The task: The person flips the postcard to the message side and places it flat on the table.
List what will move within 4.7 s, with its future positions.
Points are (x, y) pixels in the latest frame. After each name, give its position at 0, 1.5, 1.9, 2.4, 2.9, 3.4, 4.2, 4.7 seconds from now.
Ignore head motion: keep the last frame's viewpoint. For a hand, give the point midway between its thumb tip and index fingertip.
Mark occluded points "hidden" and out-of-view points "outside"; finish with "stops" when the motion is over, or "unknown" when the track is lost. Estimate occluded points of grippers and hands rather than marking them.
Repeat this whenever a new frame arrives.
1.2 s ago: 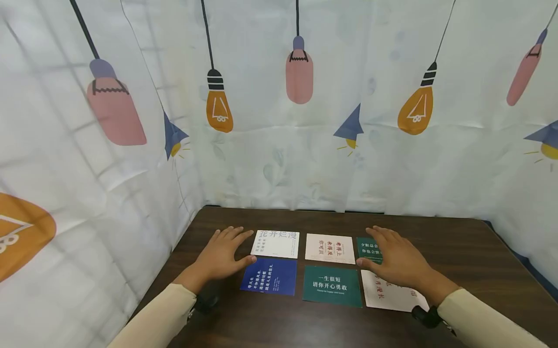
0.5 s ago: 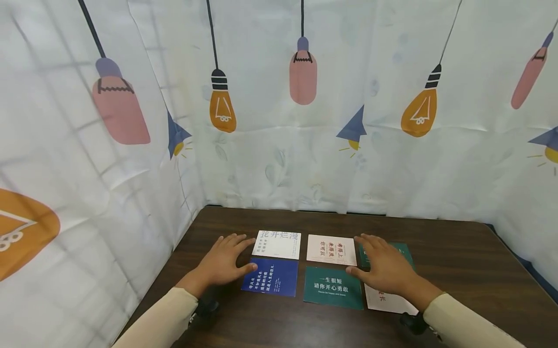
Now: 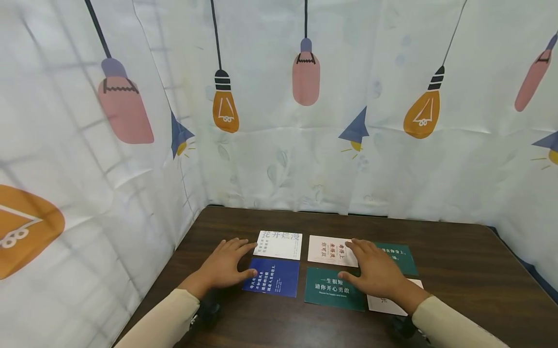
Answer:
right hand: (336, 261) (311, 271) (305, 273) (297, 275) (292, 276) (288, 276) stops

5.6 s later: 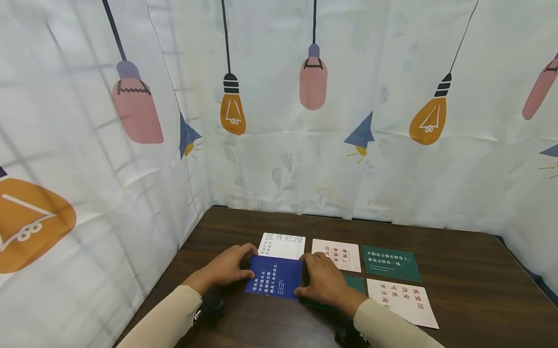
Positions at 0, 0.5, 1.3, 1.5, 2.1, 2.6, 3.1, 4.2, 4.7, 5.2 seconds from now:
blue postcard with white back: (275, 276) (276, 274) (277, 271) (277, 269) (276, 266) (277, 265) (275, 267) (276, 275) (274, 279) (273, 282)
left hand: (246, 269) (247, 265) (244, 262) (243, 265) (243, 265) (244, 263) (241, 268) (242, 275) (243, 276) (242, 281)
right hand: (289, 280) (291, 276) (294, 274) (294, 278) (293, 280) (294, 277) (293, 279) (292, 283) (290, 287) (287, 292)

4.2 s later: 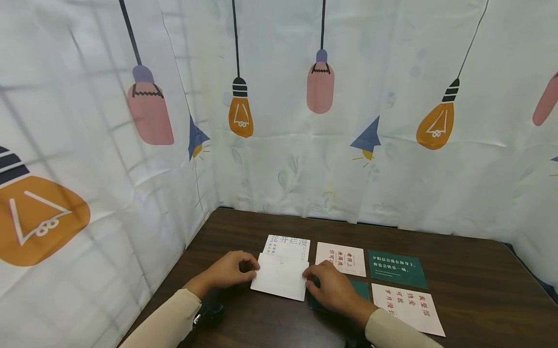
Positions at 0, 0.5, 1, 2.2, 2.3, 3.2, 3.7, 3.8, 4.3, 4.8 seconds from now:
left hand: (247, 275) (248, 277) (247, 281) (250, 281) (251, 281) (272, 282) (283, 284) (285, 284) (294, 285) (301, 287)
right hand: (297, 284) (294, 288) (292, 294) (295, 293) (296, 293) (311, 290) (320, 291) (322, 291) (329, 293) (335, 294)

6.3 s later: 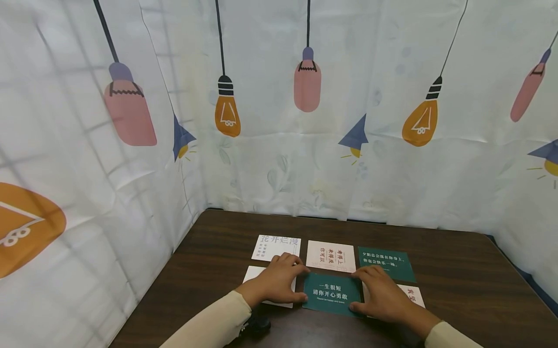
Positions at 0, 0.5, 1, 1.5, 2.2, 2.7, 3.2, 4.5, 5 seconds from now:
right hand: (343, 294) (343, 296) (343, 296) (344, 295) (348, 290) (351, 283) (355, 296) stops

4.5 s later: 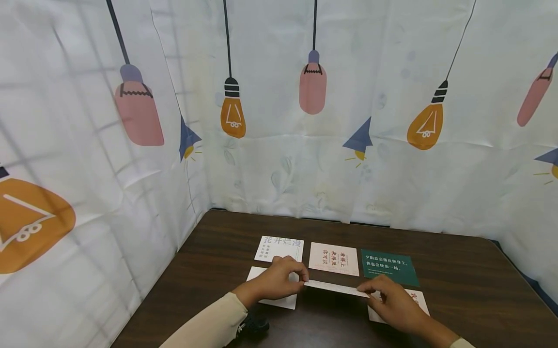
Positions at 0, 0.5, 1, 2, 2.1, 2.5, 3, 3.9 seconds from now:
left hand: (298, 288) (299, 283) (303, 291) (302, 299) (302, 299) (302, 299) (308, 297) (326, 300)
right hand: (355, 298) (355, 297) (352, 299) (345, 308) (344, 307) (345, 308) (353, 302) (371, 303)

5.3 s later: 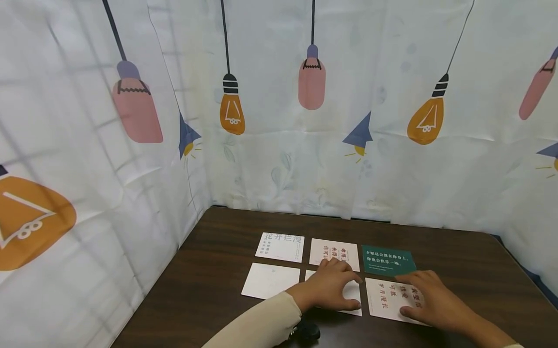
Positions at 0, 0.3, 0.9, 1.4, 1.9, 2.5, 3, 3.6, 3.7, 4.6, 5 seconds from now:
pale pink postcard with red text: (399, 302) (399, 302) (399, 302) (399, 302) (399, 302) (399, 302) (399, 300) (400, 296) (401, 295) (400, 289) (402, 287)
left hand: (355, 299) (359, 299) (363, 297) (365, 295) (364, 295) (367, 297) (367, 294) (367, 285) (367, 284) (362, 290) (362, 287)
right hand: (390, 301) (394, 301) (402, 302) (409, 304) (412, 304) (414, 306) (416, 304) (420, 294) (420, 293) (424, 299) (425, 300)

